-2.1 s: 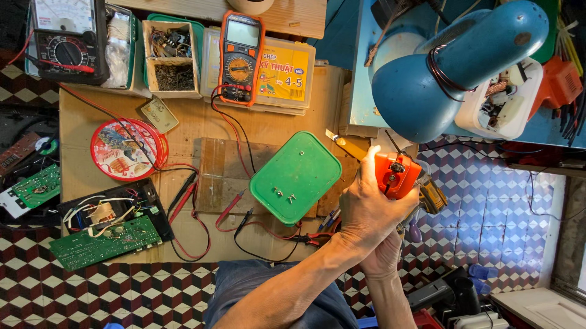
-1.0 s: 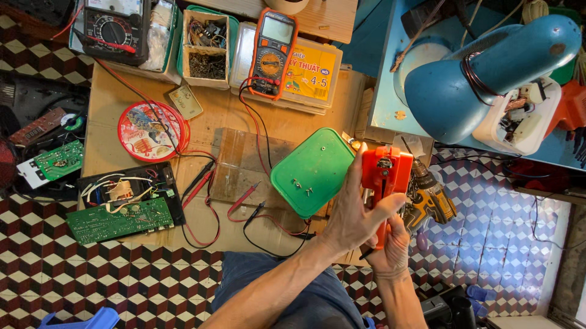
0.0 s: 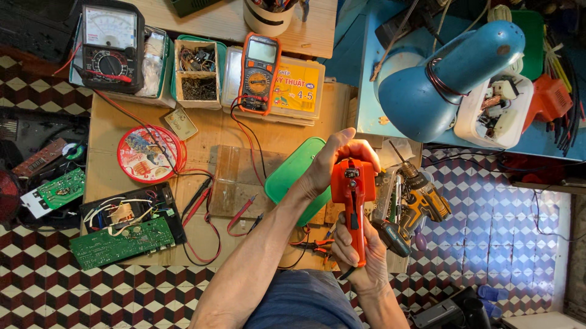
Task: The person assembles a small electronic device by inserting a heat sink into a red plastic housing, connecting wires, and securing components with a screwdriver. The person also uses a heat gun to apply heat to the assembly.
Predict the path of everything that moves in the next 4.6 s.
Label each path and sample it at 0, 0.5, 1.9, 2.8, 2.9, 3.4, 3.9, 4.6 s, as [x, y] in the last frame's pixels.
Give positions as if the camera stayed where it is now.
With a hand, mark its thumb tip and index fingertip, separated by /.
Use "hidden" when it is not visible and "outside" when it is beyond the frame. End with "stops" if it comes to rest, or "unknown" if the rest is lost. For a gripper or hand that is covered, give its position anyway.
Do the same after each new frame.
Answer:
red soldering gun body with transformer: [359, 192] [348, 192] [346, 179] [324, 184] [325, 183] [334, 183] [334, 191] [312, 193]
red plastic housing cover half: [342, 186] [334, 185] [361, 165] [319, 164] [318, 164] [321, 167] [316, 167] [220, 142]
left hand: [352, 124]/[378, 168] [338, 126]/[365, 167] [305, 203]/[303, 182] [330, 185]/[314, 144] [329, 188]/[314, 146] [334, 185]/[322, 150] [336, 184]/[316, 149] [229, 131]/[195, 131]
right hand: [366, 216]/[345, 217] [356, 218]/[335, 216] [364, 201]/[349, 200] [325, 199]/[316, 198] [325, 199]/[317, 197] [346, 190]/[330, 196] [349, 185]/[330, 192] [319, 189]/[314, 178]

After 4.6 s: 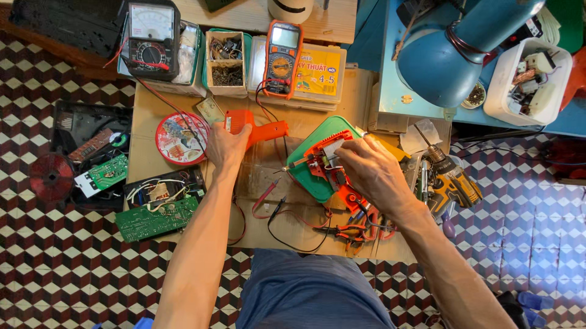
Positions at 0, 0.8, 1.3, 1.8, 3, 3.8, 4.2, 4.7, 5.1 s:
red soldering gun body with transformer: [337, 169] [317, 163] [321, 166] [318, 164] [332, 166] [326, 155] [330, 154] [329, 150] [334, 146]
red plastic housing cover half: [247, 127] [242, 141] stops
left hand: [258, 110]/[227, 111] [322, 170]/[304, 127] [325, 163]/[316, 135] [325, 161]/[317, 135] [309, 126]/[307, 108] [311, 127]/[313, 119] [314, 136]/[315, 129] [317, 137]/[319, 134] [330, 131]/[327, 129]
right hand: [344, 166]/[339, 155] [330, 161]/[325, 150] [322, 159]/[323, 151] [318, 153]/[310, 143] [347, 136]/[342, 121] [313, 124]/[311, 117] [350, 131]/[350, 125] [332, 149]/[343, 134] [333, 150]/[345, 135]

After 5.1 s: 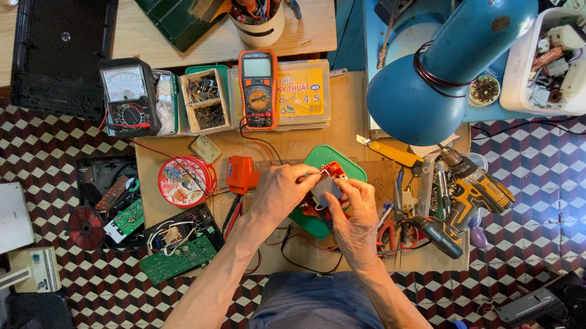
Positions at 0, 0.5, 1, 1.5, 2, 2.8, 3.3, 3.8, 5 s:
left hand: [319, 177]/[316, 172] [324, 172]/[321, 169] [326, 173]/[325, 166] [325, 173]/[325, 167] [320, 174]/[322, 165] [317, 180]/[320, 171] [310, 190]/[311, 177] [309, 188]/[307, 176] [291, 188]/[293, 182]
right hand: [325, 198]/[335, 180] [330, 195]/[340, 177] [331, 194]/[339, 180] [330, 194]/[339, 178] [327, 195]/[336, 178] [326, 196]/[334, 179] [322, 197]/[327, 182] [318, 196]/[324, 181] [322, 165]/[324, 160]

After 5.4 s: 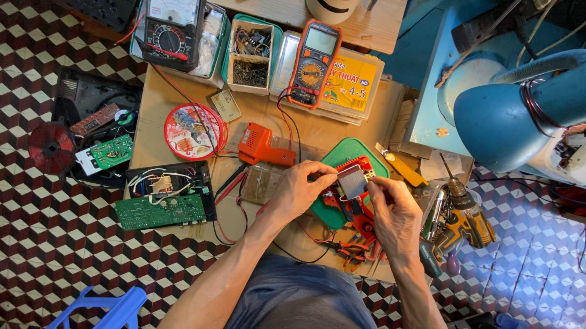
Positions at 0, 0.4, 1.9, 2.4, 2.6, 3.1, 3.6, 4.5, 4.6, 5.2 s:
red soldering gun body with transformer: [353, 188] [354, 184] [348, 181] [347, 190] [347, 190] [347, 190] [347, 190] [348, 204] stops
red plastic housing cover half: [260, 147] [260, 147] [261, 141] [262, 143] [261, 144] [262, 150] [245, 137] [341, 182] stops
left hand: [333, 177]/[331, 173] [350, 188]/[346, 166] [261, 141]/[240, 122] [244, 116]/[227, 100] [251, 116]/[244, 99] [268, 169]/[250, 117] [256, 172]/[231, 122] [346, 223]/[349, 170] [346, 222]/[348, 170] [347, 228]/[350, 174]
right hand: [369, 185]/[372, 178] [347, 207]/[366, 182] [343, 200]/[360, 176] [356, 209]/[380, 187] [360, 218]/[383, 198] [364, 238]/[386, 220] [399, 250]/[413, 234] [360, 247]/[383, 226] [359, 246]/[381, 226] [360, 250]/[382, 232]

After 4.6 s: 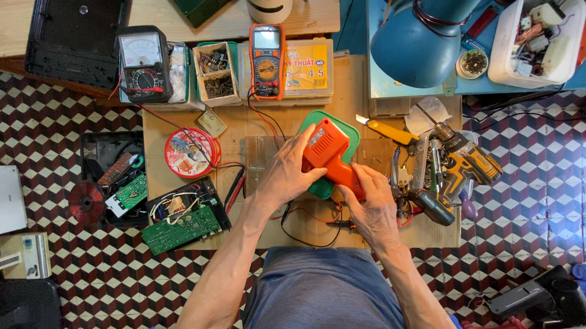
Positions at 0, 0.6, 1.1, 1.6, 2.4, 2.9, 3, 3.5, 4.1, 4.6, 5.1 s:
red soldering gun body with transformer: [330, 161] [330, 161] [330, 160] [329, 160] [326, 156] [323, 158] [322, 157] [324, 162] [327, 158] [333, 156] [356, 154]
red plastic housing cover half: [327, 151] [328, 151] [328, 150] [328, 148] [333, 141] [337, 139] [336, 139] [332, 145] [326, 149] [331, 148] [356, 145]
left hand: [324, 171]/[310, 124] [324, 175]/[311, 126] [324, 173]/[312, 127] [332, 169]/[308, 122] [342, 152]/[319, 114] [348, 148]/[323, 118] [346, 147]/[320, 117] [345, 153]/[321, 119] [315, 147]/[303, 139] [329, 173]/[325, 165] [360, 146]/[348, 135]
right hand: [342, 189]/[355, 164] [344, 192]/[355, 167] [344, 192]/[354, 167] [345, 191]/[357, 164] [350, 184]/[363, 154] [350, 186]/[361, 151] [349, 185]/[359, 150] [378, 169]/[356, 174] [358, 180]/[349, 178] [361, 184]/[351, 181] [369, 196]/[357, 186]

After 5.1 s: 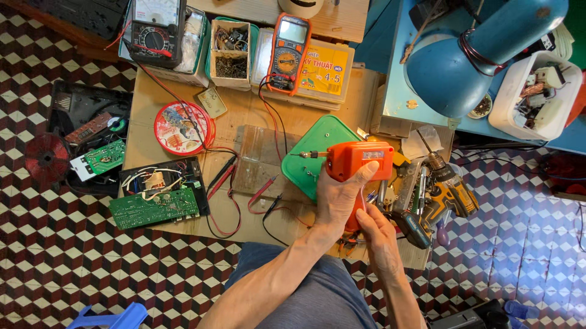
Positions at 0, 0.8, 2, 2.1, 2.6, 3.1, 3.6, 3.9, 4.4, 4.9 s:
red soldering gun body with transformer: [357, 171] [387, 195] [402, 204] [403, 206] [405, 210] [398, 210] [395, 214] [395, 209] stops
red plastic housing cover half: [363, 163] [397, 213] [387, 204] [387, 205] [389, 205] [382, 205] [381, 205] [380, 201] stops
left hand: [373, 166]/[361, 153] [406, 229]/[379, 186] [409, 233]/[382, 181] [409, 234]/[382, 182] [412, 232]/[386, 182] [404, 230]/[382, 183] [399, 234]/[379, 187] [397, 228]/[379, 183] [397, 224]/[376, 173] [395, 233]/[377, 173]
right hand: [363, 214]/[352, 202] [413, 227]/[408, 180] [436, 184]/[388, 180] [428, 182]/[390, 182] [418, 182]/[389, 183] [419, 185]/[385, 180] [424, 181]/[380, 184] [419, 175]/[382, 181] [424, 171]/[380, 177] [430, 180]/[388, 178]

